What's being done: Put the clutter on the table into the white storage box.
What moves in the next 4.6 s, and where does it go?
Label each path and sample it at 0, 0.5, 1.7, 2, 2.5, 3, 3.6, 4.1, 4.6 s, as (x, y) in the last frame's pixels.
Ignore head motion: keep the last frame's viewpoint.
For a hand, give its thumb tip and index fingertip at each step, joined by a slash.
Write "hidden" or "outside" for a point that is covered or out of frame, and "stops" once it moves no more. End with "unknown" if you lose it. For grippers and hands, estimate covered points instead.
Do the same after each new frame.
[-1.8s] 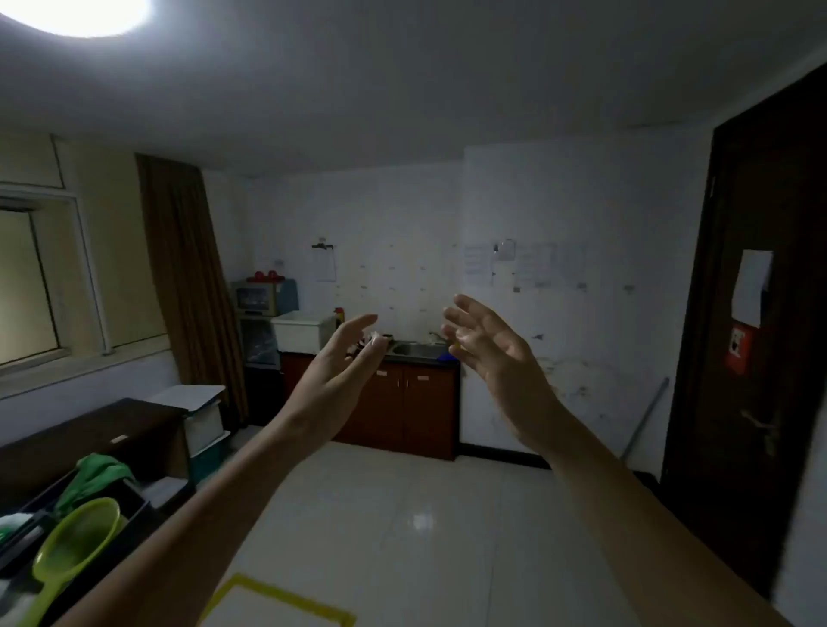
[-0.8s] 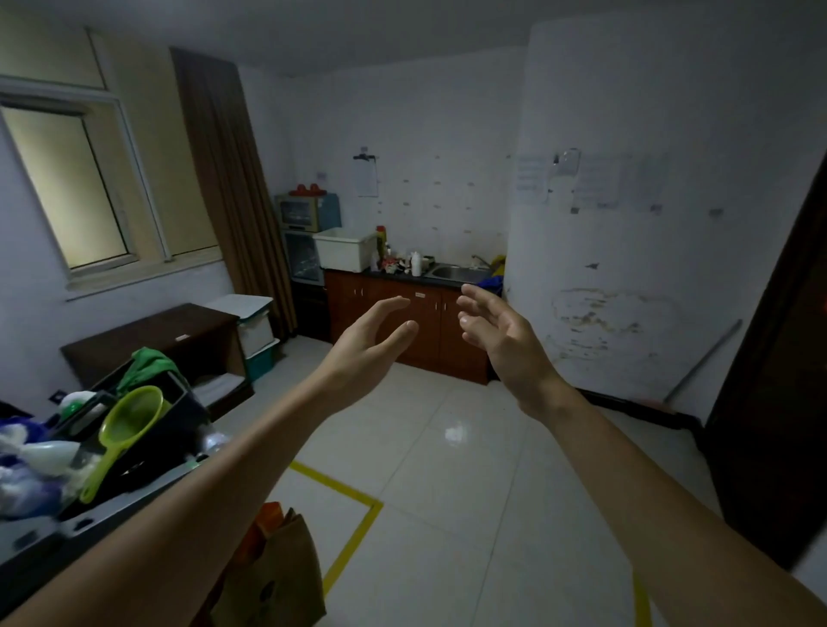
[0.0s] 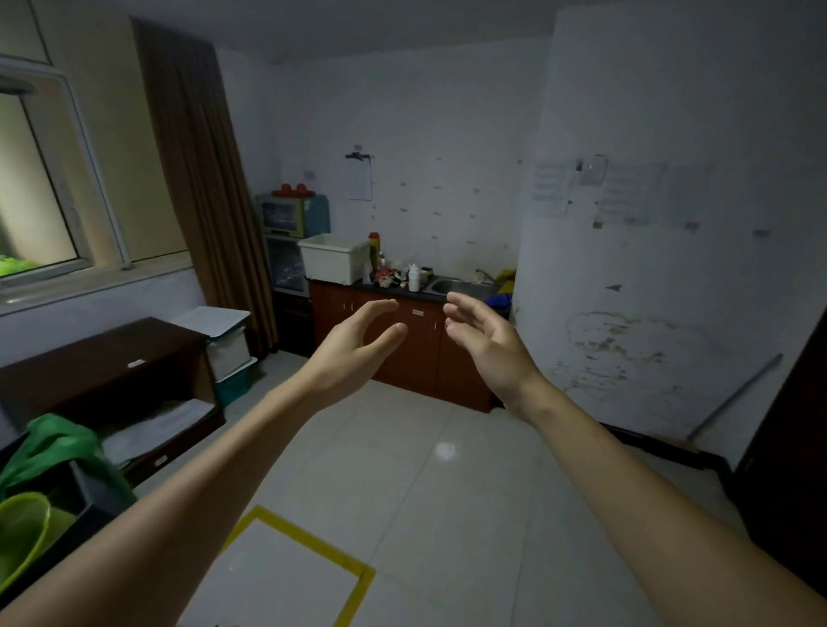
left hand: (407, 325)/(400, 298) (385, 262)/(382, 248) (366, 231)/(366, 230) (363, 227)/(365, 225) (367, 226)/(368, 224) (371, 231)/(373, 228) (373, 239)/(375, 239) (375, 256)/(378, 255) (378, 265)/(380, 263)
right hand: (447, 323)/(445, 290) (409, 268)/(409, 248) (378, 231)/(377, 227) (376, 229)/(376, 224) (381, 224)/(379, 221) (384, 228)/(382, 224) (380, 236)/(380, 235) (385, 254)/(384, 254) (384, 268)/(385, 270)

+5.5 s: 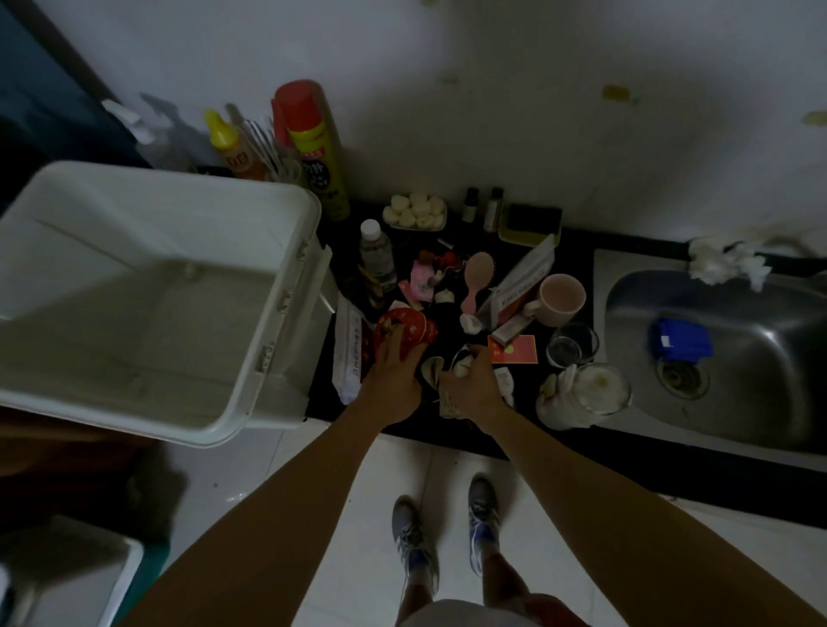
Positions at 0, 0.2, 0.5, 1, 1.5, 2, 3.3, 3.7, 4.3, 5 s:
black and cream folded umbrella: (447, 362) (456, 344) (464, 326) (460, 263) (348, 201) (154, 201) (250, 284) (237, 284) (244, 287) (244, 287)
left hand: (412, 378)/(423, 338) (422, 374)/(424, 333) (437, 357)/(442, 350) (456, 230)/(450, 242) (329, 164)/(312, 175) (124, 174)/(137, 183) (229, 267)/(237, 278) (226, 278)/(234, 277) (213, 197)/(232, 203) (414, 235)/(423, 229)
right hand: (442, 374)/(466, 350) (455, 373)/(479, 345) (473, 373)/(488, 339) (473, 318)/(500, 270) (402, 257)/(397, 195) (216, 241)/(188, 177) unknown

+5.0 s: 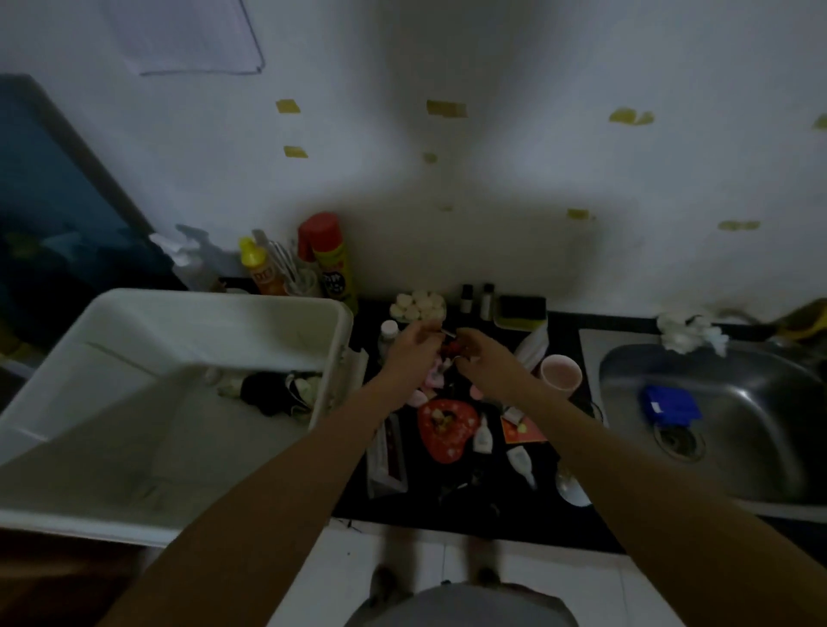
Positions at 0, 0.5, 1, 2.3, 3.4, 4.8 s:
red patterned pouch: (447, 428) (448, 426) (447, 431) (441, 407) (245, 326) (278, 431)
small white packet: (483, 437) (483, 437) hidden (487, 423) (320, 310) hidden
left hand: (437, 335)/(443, 329) (452, 416)/(427, 400) (453, 418)/(428, 421) (441, 389)/(417, 381) (227, 305)/(224, 307) (273, 416)/(271, 410)
right hand: (453, 359)/(451, 335) (465, 409)/(468, 398) (468, 418)/(475, 406) (484, 422)/(489, 418) (310, 290)/(318, 297) (306, 405)/(314, 392)

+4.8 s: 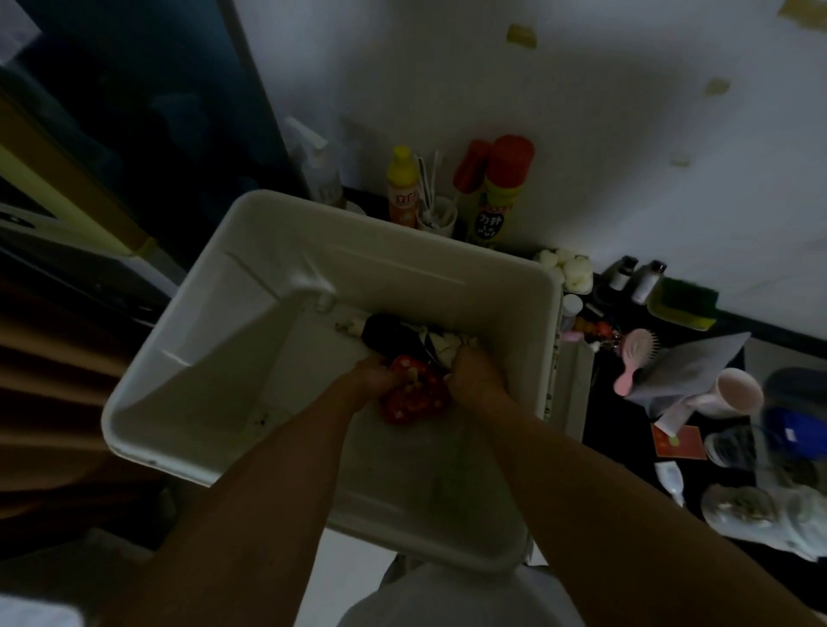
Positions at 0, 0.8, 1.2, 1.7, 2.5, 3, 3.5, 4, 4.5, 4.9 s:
red patterned pouch: (412, 389) (426, 408) stops
small white packet: (671, 480) (671, 480) (671, 480) (671, 480) (671, 480) (671, 480) (671, 480) (671, 480) (558, 506) (565, 489)
left hand: (418, 376)/(402, 363) (431, 349)/(433, 355) (513, 277)/(519, 250) (727, 327)/(724, 296) (668, 461)/(665, 440) (618, 473)/(613, 450) (591, 431)/(588, 405) (574, 433)/(580, 398) (568, 430)/(570, 398) (568, 423)/(572, 396)
right hand: (455, 372)/(459, 355) (458, 331)/(463, 337) (563, 283)/(552, 264) (737, 358)/(729, 333) (699, 489)/(689, 476) (679, 500)/(661, 474) (644, 471)/(639, 460) (584, 513)/(580, 492) (574, 517)/(553, 486) (582, 505)/(570, 477)

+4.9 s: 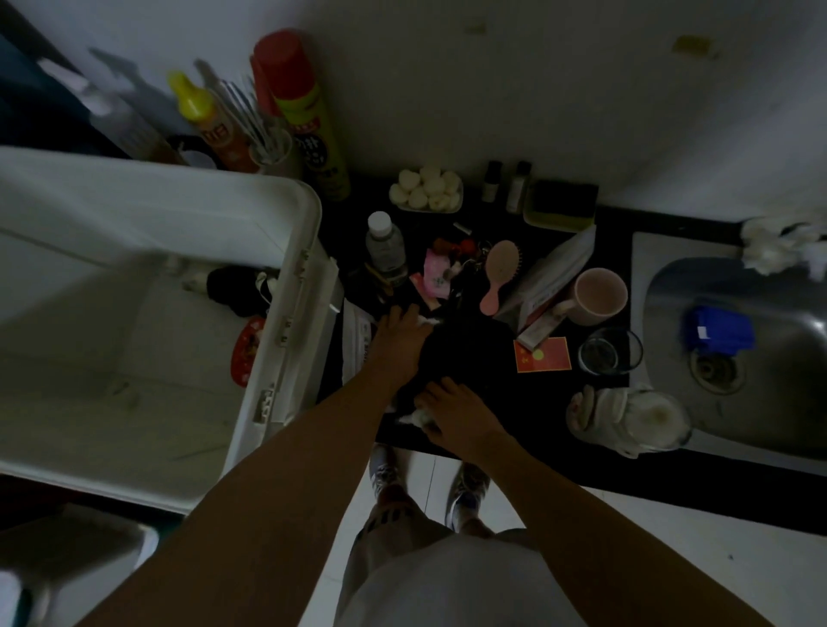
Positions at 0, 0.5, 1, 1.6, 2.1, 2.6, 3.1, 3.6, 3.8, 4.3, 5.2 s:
small white packet: (416, 418) (478, 358) (415, 214) (159, 276) (213, 307) (213, 320) hidden hidden hidden hidden hidden
small white packet: (428, 322) (401, 276) (350, 190) (185, 292) (205, 310) (215, 316) (227, 338) stops
left hand: (422, 352)/(430, 324) (434, 333)/(440, 320) (356, 189)/(342, 149) (166, 290)/(159, 287) (189, 313)/(187, 309) (193, 315)/(198, 306) (164, 284)/(168, 266) (227, 175)/(232, 141) (318, 184)/(319, 143) (471, 293)/(475, 274) (563, 299)/(546, 273)
right hand: (429, 431)/(421, 406) (465, 367)/(479, 359) (399, 219)/(419, 208) (149, 264)/(160, 268) (210, 308)/(214, 307) (210, 316)/(221, 300) (173, 269)/(186, 251) (286, 168)/(287, 146) (376, 189)/(381, 158) (523, 277)/(518, 256) (584, 321)/(606, 273)

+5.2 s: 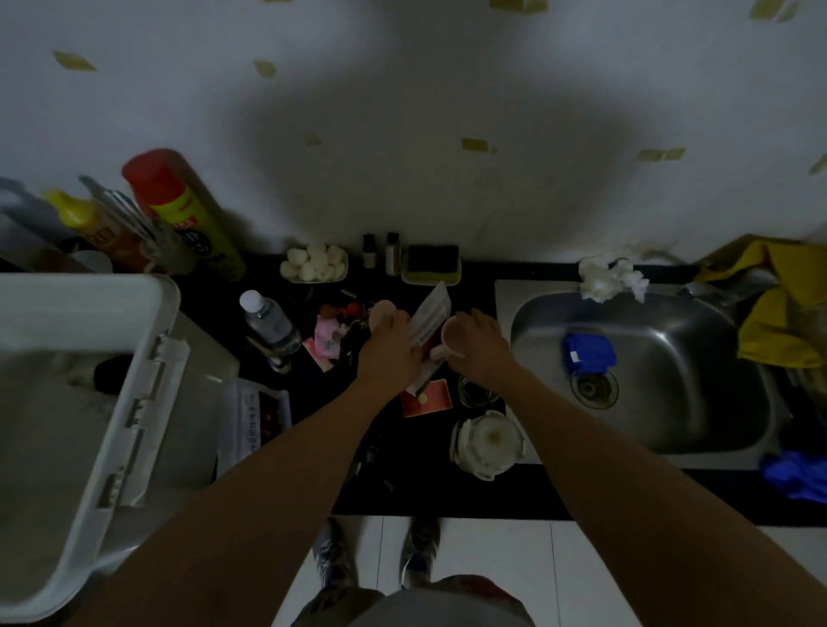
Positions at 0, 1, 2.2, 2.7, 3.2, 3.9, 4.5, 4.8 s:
white and red tea pouch: (428, 326) (411, 289) outside outside outside (54, 411) stops
pink mug: (456, 337) (456, 298) (44, 252) (51, 342) (62, 386) (64, 451) (80, 471) (83, 476)
left hand: (418, 346)/(403, 326) (387, 281)/(376, 297) outside outside outside outside outside outside
right hand: (442, 363)/(460, 318) (426, 323)/(452, 277) outside outside outside/(13, 364) (13, 499)/(10, 435) (24, 516)/(25, 454) (44, 518)/(32, 464)

